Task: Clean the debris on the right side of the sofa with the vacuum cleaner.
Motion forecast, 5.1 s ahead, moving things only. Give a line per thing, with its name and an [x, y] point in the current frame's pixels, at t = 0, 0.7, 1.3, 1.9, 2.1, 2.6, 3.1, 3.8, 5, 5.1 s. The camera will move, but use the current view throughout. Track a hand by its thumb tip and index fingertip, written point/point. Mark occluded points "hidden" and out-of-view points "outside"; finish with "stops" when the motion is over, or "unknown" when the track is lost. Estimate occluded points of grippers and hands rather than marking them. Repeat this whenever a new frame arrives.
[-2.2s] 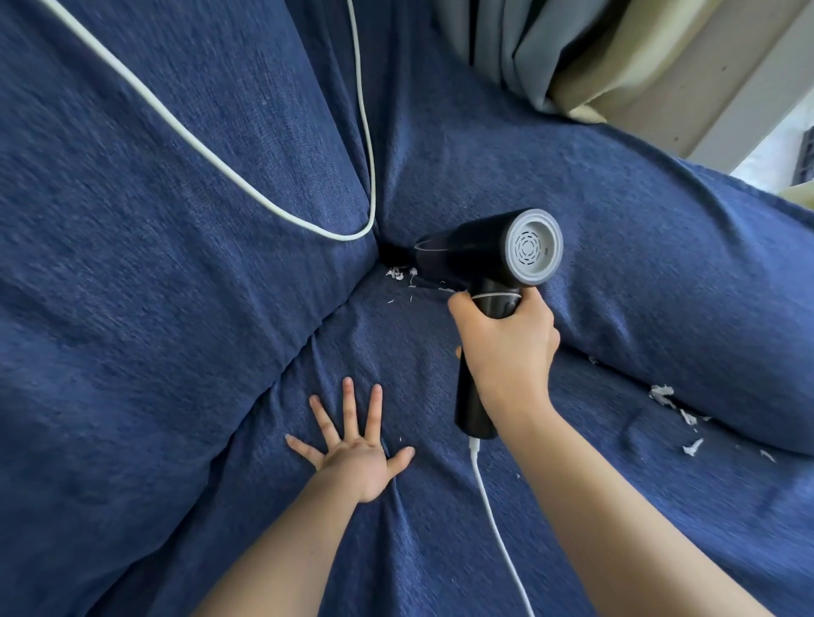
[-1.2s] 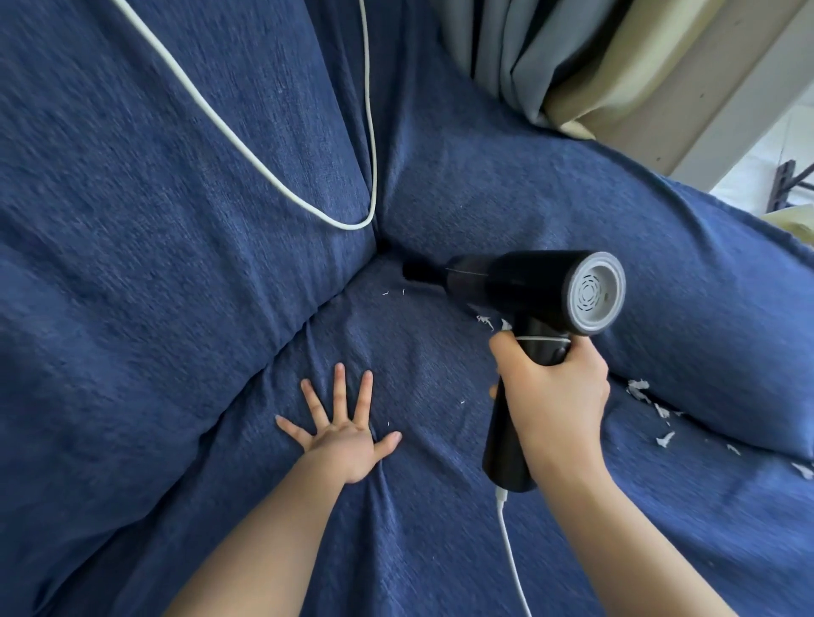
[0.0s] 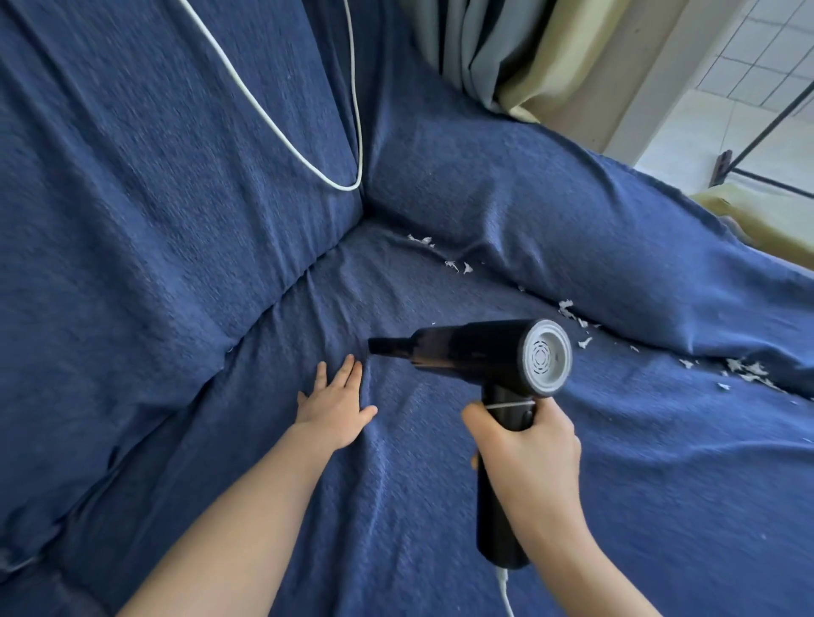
black handheld vacuum cleaner: [499, 369] [582, 328] [581, 255] [578, 248] [564, 261] [540, 247] [485, 231] [517, 195] [512, 217] [544, 230]
left hand: [375, 405]/[356, 361] [419, 449]/[415, 391] [428, 404]/[414, 358] [428, 386]/[410, 330] [432, 380]/[410, 331] stops
right hand: [473, 410]/[489, 418] [559, 361]/[581, 368] [560, 284]/[579, 289] [556, 287]/[581, 292] [546, 300]/[571, 304] [522, 282]/[545, 288] [475, 265]/[496, 268] [499, 229]/[519, 235] [491, 251]/[509, 255] [521, 265]/[540, 273]

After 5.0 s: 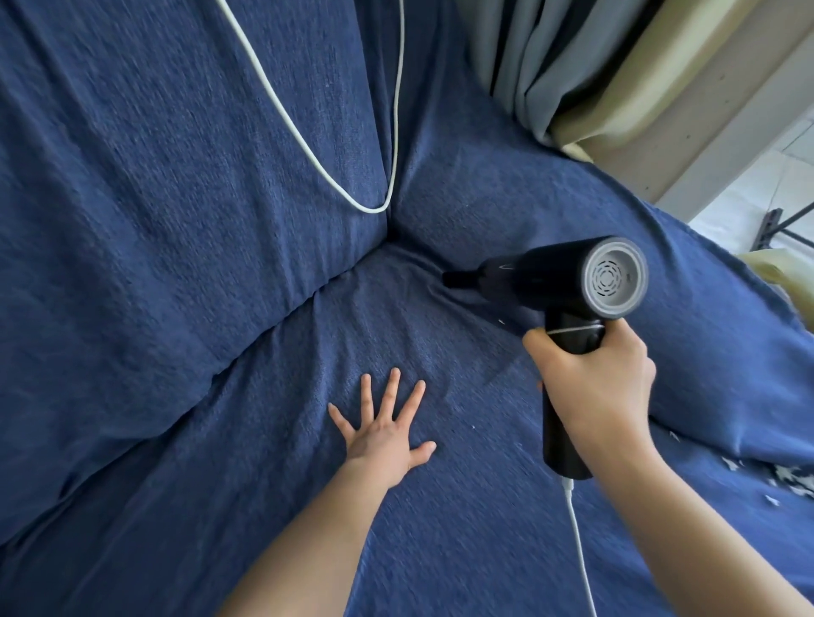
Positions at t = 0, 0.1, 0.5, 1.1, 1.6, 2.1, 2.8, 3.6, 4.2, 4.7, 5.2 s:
black handheld vacuum cleaner: [567, 293] [606, 317] [665, 380] [754, 443] [792, 472] outside outside outside outside outside outside
left hand: [435, 440]/[418, 380] [435, 440]/[417, 382] [429, 444]/[416, 390] [450, 446]/[455, 398] [485, 458]/[478, 406] [556, 508]/[532, 439] [558, 512]/[532, 441] [557, 514]/[556, 453] [601, 571]/[675, 533] [699, 599]/[705, 544] outside/[770, 583]
right hand: [536, 329]/[557, 337] [571, 354]/[593, 367] [634, 418]/[664, 430] [715, 479]/[745, 499] [750, 506]/[786, 531] outside [796, 529]/outside outside outside outside outside

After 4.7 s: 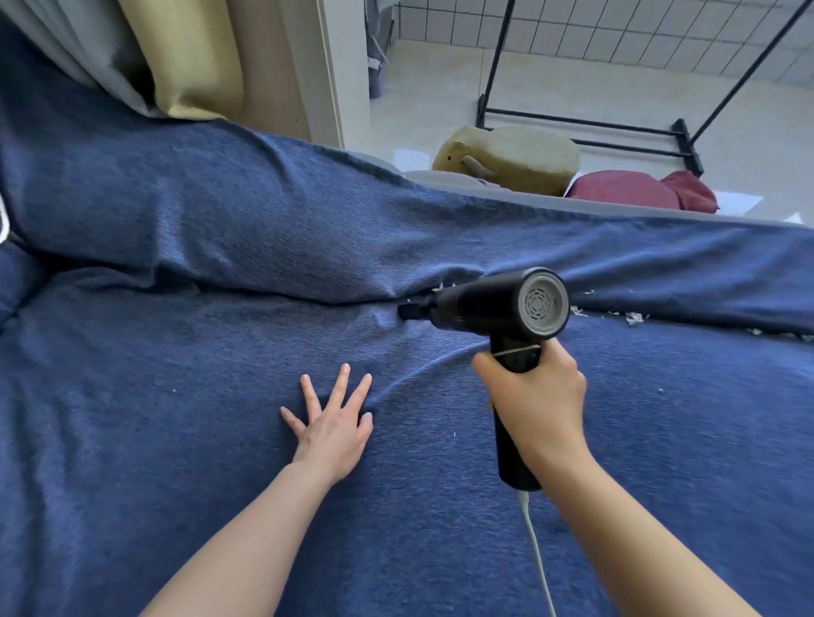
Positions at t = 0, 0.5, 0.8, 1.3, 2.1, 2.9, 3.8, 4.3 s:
black handheld vacuum cleaner: [505, 315] [558, 314] [572, 293] [587, 288] [646, 299] [687, 354] [652, 305] [649, 276]
left hand: [367, 411]/[368, 371] [420, 411]/[416, 371] [436, 403]/[431, 362] [474, 396]/[452, 343] [479, 396]/[457, 341] [467, 402]/[450, 359] [499, 418]/[483, 363] [504, 417]/[483, 363]
right hand: [485, 355]/[502, 362] [535, 355]/[553, 363] [549, 334]/[564, 340] [562, 321]/[576, 329] [618, 335]/[634, 340] [663, 399]/[681, 404] [627, 335]/[642, 343] [621, 305]/[635, 315]

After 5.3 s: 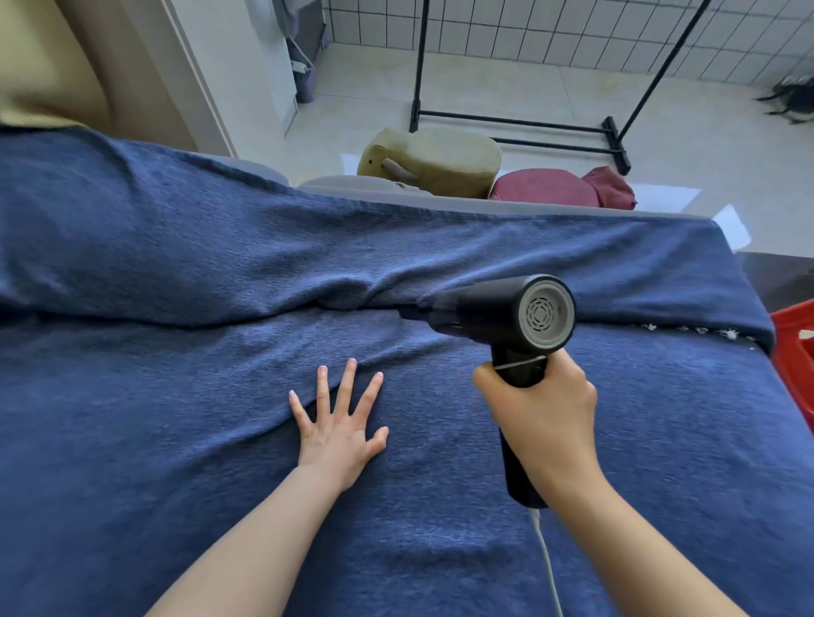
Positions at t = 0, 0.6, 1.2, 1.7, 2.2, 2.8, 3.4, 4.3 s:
black handheld vacuum cleaner: [506, 327] [559, 317] [622, 336] [661, 344] [662, 308] [694, 350] [744, 360] [762, 339]
left hand: [389, 422]/[376, 370] [412, 417]/[393, 366] [411, 417]/[394, 365] [428, 396]/[410, 349] [461, 390]/[437, 340] [509, 404]/[479, 352] [526, 421]/[494, 359] [527, 422]/[494, 360]
right hand: [484, 367]/[507, 373] [539, 353]/[558, 359] [595, 373]/[611, 382] [628, 378]/[648, 389] [630, 342]/[648, 354] [663, 381]/[677, 392] [714, 395]/[732, 407] [733, 373]/[754, 383]

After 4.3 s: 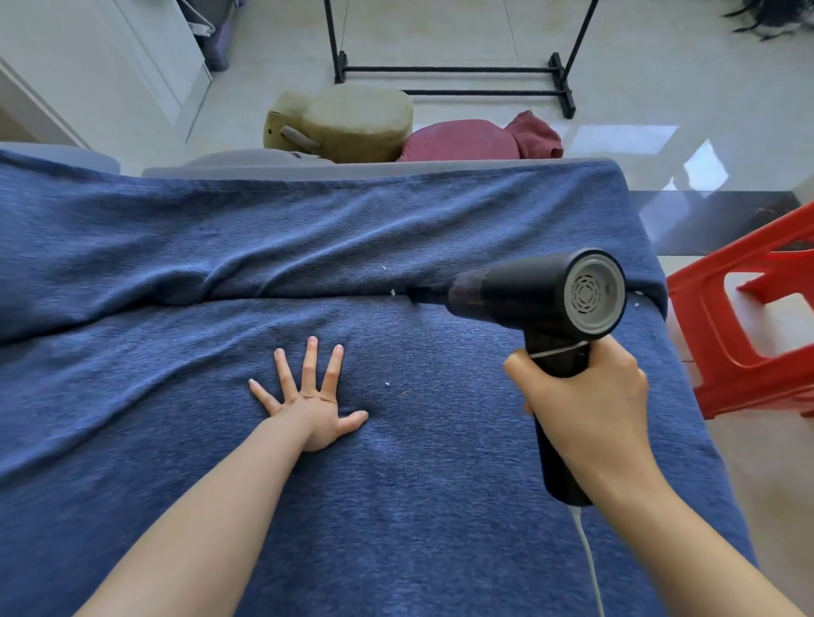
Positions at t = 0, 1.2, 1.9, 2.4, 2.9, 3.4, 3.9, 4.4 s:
black handheld vacuum cleaner: [546, 309] [539, 282] [638, 465] [758, 388] [754, 317] [684, 289] [673, 292] [670, 289]
left hand: [372, 411]/[336, 347] [370, 410]/[334, 346] [384, 412]/[364, 356] [473, 400]/[440, 346] [481, 404]/[447, 346] stops
right hand: [513, 352]/[537, 362] [501, 330]/[524, 341] [587, 528]/[620, 547] [710, 433]/[737, 455] [713, 355]/[743, 373] [675, 337]/[699, 330] [666, 338]/[697, 335] [674, 342]/[721, 319]

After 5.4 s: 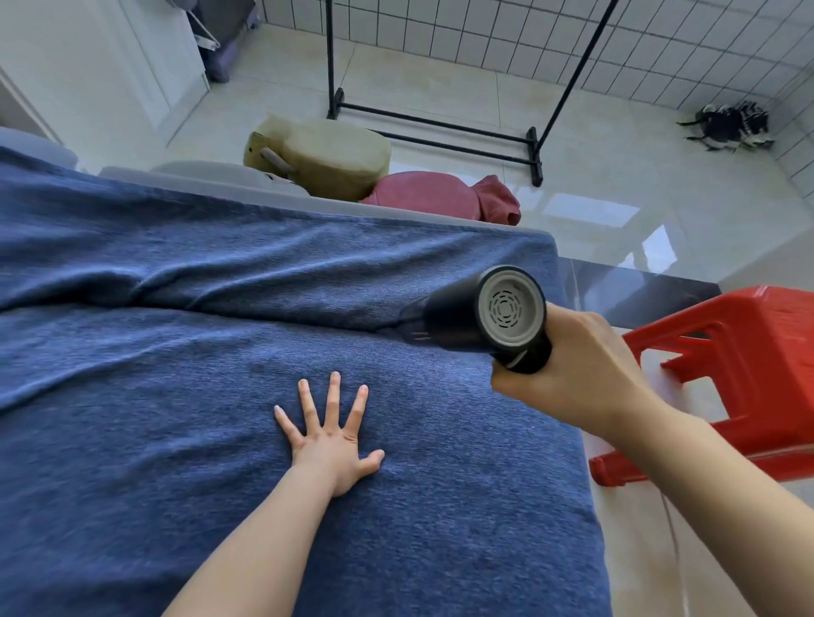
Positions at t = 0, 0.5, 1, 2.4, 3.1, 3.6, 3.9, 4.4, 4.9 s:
black handheld vacuum cleaner: [478, 319] [455, 321] [553, 360] [615, 396] [622, 401] [685, 424] [683, 417] [684, 408] [730, 424]
left hand: [385, 449]/[360, 384] [385, 448]/[360, 383] [388, 443]/[363, 381] [439, 461]/[414, 398] [439, 462]/[414, 399] [439, 463]/[414, 399] [438, 462]/[414, 398] [439, 462]/[416, 397] [496, 453]/[485, 392]
right hand: [492, 371]/[515, 357] [471, 368]/[498, 356] [563, 409]/[598, 401] [619, 444]/[651, 429] [613, 443]/[639, 435] [674, 473]/[714, 474] [673, 464]/[708, 463] [672, 449]/[704, 446] [707, 465]/[741, 466]

